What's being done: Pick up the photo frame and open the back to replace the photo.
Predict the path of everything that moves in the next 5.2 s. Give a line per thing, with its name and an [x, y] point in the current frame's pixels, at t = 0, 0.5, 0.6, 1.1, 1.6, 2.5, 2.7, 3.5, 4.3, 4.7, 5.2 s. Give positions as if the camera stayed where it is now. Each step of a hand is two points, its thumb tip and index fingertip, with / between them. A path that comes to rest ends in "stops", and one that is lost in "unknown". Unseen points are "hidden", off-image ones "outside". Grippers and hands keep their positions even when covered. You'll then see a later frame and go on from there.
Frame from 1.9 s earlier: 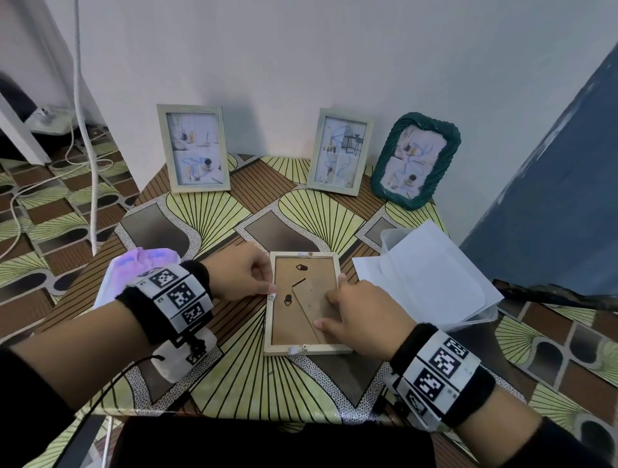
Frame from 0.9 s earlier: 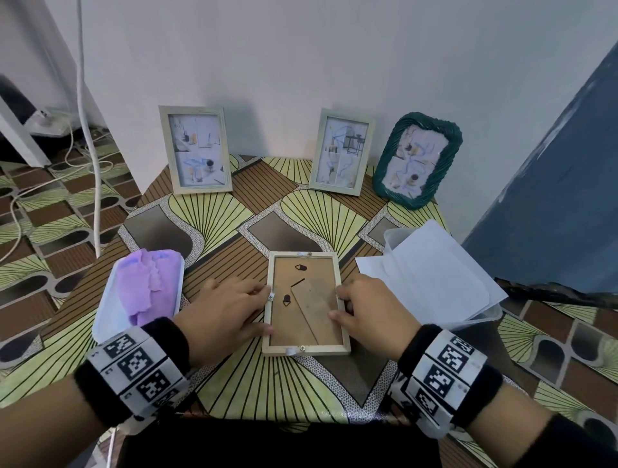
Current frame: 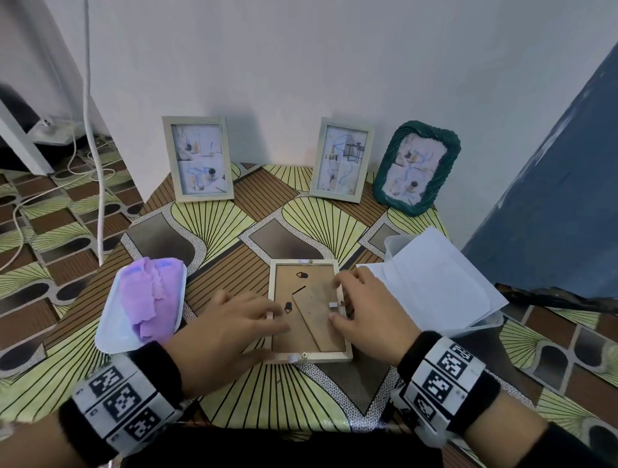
pale wooden frame with cat photo: [307, 311] [296, 314] [285, 314] [282, 315] [284, 315] [292, 309] [290, 309] [292, 309] [293, 310] [300, 306] [288, 296]
left hand: [278, 355]/[289, 334] [253, 375]/[268, 330] [246, 365]/[256, 318] [258, 321]/[268, 288] [232, 344]/[232, 312] [247, 335]/[247, 299] [247, 335]/[245, 295] [249, 332]/[256, 285] [272, 349]/[274, 286] [263, 323]/[278, 296] [243, 288]/[263, 263]
right hand: [329, 310]/[329, 287] [309, 292]/[309, 265] [312, 295]/[313, 274] [325, 338]/[333, 330] [318, 321]/[349, 331] [335, 311]/[357, 318] [333, 311]/[354, 319] [334, 312]/[331, 315] [327, 282]/[338, 298] [334, 268]/[344, 307] [362, 241]/[338, 268]

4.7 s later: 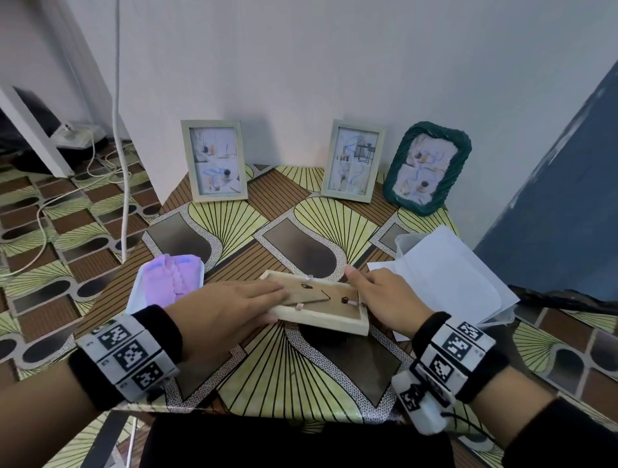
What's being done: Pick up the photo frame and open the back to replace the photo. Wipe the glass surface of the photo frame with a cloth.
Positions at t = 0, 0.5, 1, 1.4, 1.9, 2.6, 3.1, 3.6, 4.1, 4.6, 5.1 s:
pale wooden frame with cat photo: [314, 301] [302, 291] [303, 305] [301, 313] stops
purple cloth: [171, 280] [171, 280] [171, 280] [171, 280] [168, 291] [181, 276] [295, 282] [298, 315] [295, 310] [296, 275] [292, 298]
left hand: [279, 316]/[292, 291] [259, 283]/[278, 259] [270, 317]/[278, 313] [265, 310]/[276, 283] [186, 320]/[182, 277] [177, 293]/[187, 287] [294, 294]/[299, 294] [292, 284]/[297, 265] [268, 362]/[275, 274] [278, 350]/[276, 270] [280, 357]/[274, 275]
right hand: [346, 265]/[356, 303] [374, 239]/[350, 265] [343, 270]/[330, 277] [321, 314]/[323, 292] [327, 319]/[333, 282] [325, 320]/[328, 294] [325, 321]/[323, 304] [335, 287]/[329, 275] [273, 331]/[288, 284] [321, 291]/[297, 270] [299, 319]/[292, 290]

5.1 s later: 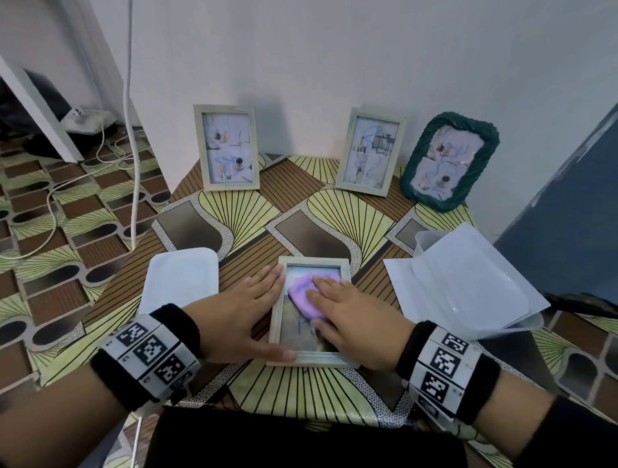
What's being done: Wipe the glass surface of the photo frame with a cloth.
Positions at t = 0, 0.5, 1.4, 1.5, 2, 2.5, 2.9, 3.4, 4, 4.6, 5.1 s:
purple cloth: [310, 294] [307, 290] [322, 325] [331, 322] [321, 285] [306, 285] [309, 326] [323, 302] [305, 286] [321, 326] [303, 284]
left hand: [294, 355]/[288, 269] [289, 358]/[292, 263] [287, 362]/[292, 261] stops
right hand: [314, 316]/[305, 285] [314, 313]/[297, 274] [347, 344]/[311, 339] [356, 342]/[319, 341] [339, 296]/[312, 276] [316, 310]/[283, 280] [323, 352]/[296, 353] [346, 313]/[331, 317] [309, 310]/[287, 288] [345, 346]/[321, 342] [320, 297]/[302, 284]

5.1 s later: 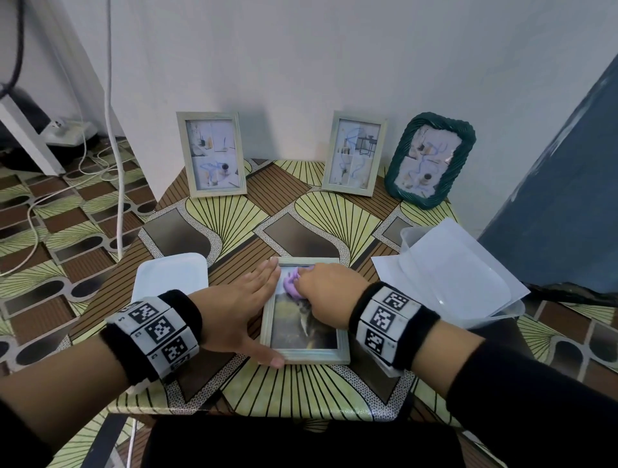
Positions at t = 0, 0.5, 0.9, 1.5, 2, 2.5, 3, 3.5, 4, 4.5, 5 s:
pale wooden frame with cat photo: [305, 310] [305, 310] [306, 309] [306, 309] [305, 311] [305, 311] [304, 309] [302, 311] [298, 313] [312, 297] [330, 231]
purple cloth: [293, 284] [291, 317] [313, 326] [302, 279] [331, 289] [338, 300] [229, 259] [165, 300] [164, 289] stops
left hand: [281, 365]/[280, 265] [281, 364]/[281, 263] [280, 365]/[280, 262] [281, 363]/[281, 261] [326, 297]/[329, 256] [329, 301]/[336, 288] [204, 254]/[242, 243] [171, 321]/[177, 278] [289, 299]/[290, 266] [282, 288]/[279, 245] [275, 237]/[264, 186]
right hand: [310, 297]/[292, 285] [306, 326]/[291, 337] [337, 336]/[324, 343] [319, 287]/[306, 288] [365, 263]/[341, 270] [362, 276]/[340, 277] [330, 290]/[316, 267] [323, 294]/[309, 273] [333, 291]/[327, 287] [337, 287]/[339, 258] [378, 240]/[369, 208]

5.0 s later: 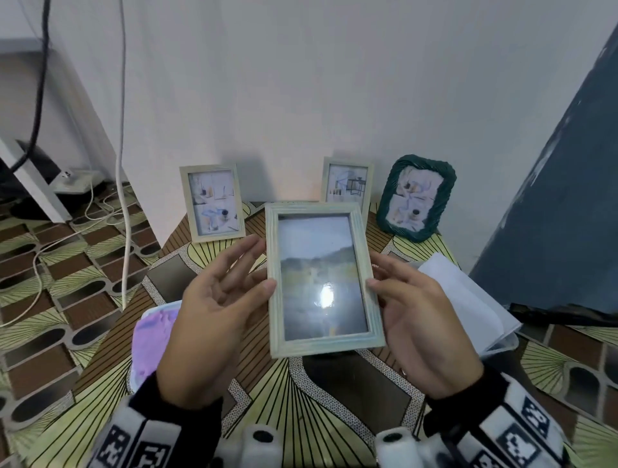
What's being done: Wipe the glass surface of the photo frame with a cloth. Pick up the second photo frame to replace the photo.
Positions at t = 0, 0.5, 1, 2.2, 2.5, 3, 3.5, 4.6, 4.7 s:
pale wooden frame with cat photo: [322, 277] [324, 299] [304, 258] [279, 193] stops
pale wooden frame with desk collage picture: [212, 203] [212, 203] [212, 203] [212, 203] [212, 203] [212, 203] [212, 203] [236, 188] [254, 205]
left hand: [270, 288]/[259, 239] [276, 296]/[279, 269] [265, 264]/[264, 218] [262, 198]/[249, 170] [263, 205]/[248, 177] [243, 182]/[240, 167] [177, 199]/[166, 191] [194, 200]/[188, 169] [208, 219]/[204, 186]
right hand: [367, 283]/[357, 252] [356, 291]/[348, 282] [337, 237]/[333, 226] [301, 182]/[299, 172] [299, 186]/[299, 177] [301, 180]/[293, 173] [238, 199]/[242, 188] [283, 182]/[274, 182] [305, 194]/[293, 196]

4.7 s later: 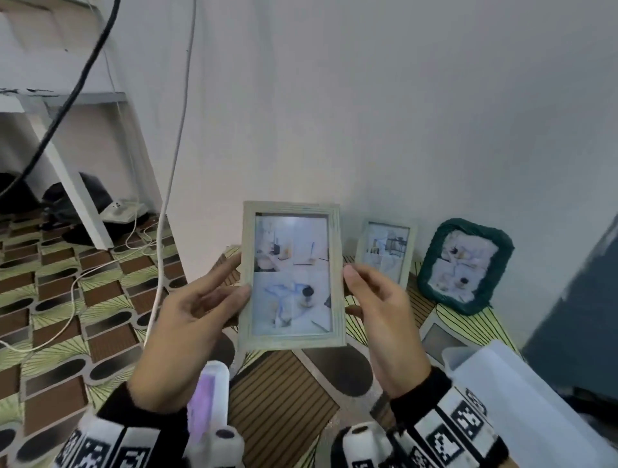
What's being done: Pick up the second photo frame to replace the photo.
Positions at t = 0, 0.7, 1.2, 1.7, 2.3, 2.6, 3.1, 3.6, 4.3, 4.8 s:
pale wooden frame with desk collage picture: [293, 275] [345, 415] [353, 422] [347, 401] [328, 426] [327, 434] stops
left hand: [244, 295]/[243, 255] [304, 441]/[320, 405] [322, 438]/[345, 430] [349, 387]/[375, 400] [299, 427]/[316, 413] [300, 422]/[308, 403] [300, 430]/[301, 412] [306, 408]/[287, 395] [303, 415]/[289, 383] [290, 428]/[288, 388]
right hand: [350, 270]/[336, 269] [390, 385]/[371, 393] [383, 407]/[368, 407] [368, 403]/[354, 381] [349, 454]/[336, 433] [361, 414]/[364, 410] [357, 421]/[346, 407] [353, 399]/[363, 395] [352, 414]/[356, 384] [365, 426]/[359, 400]

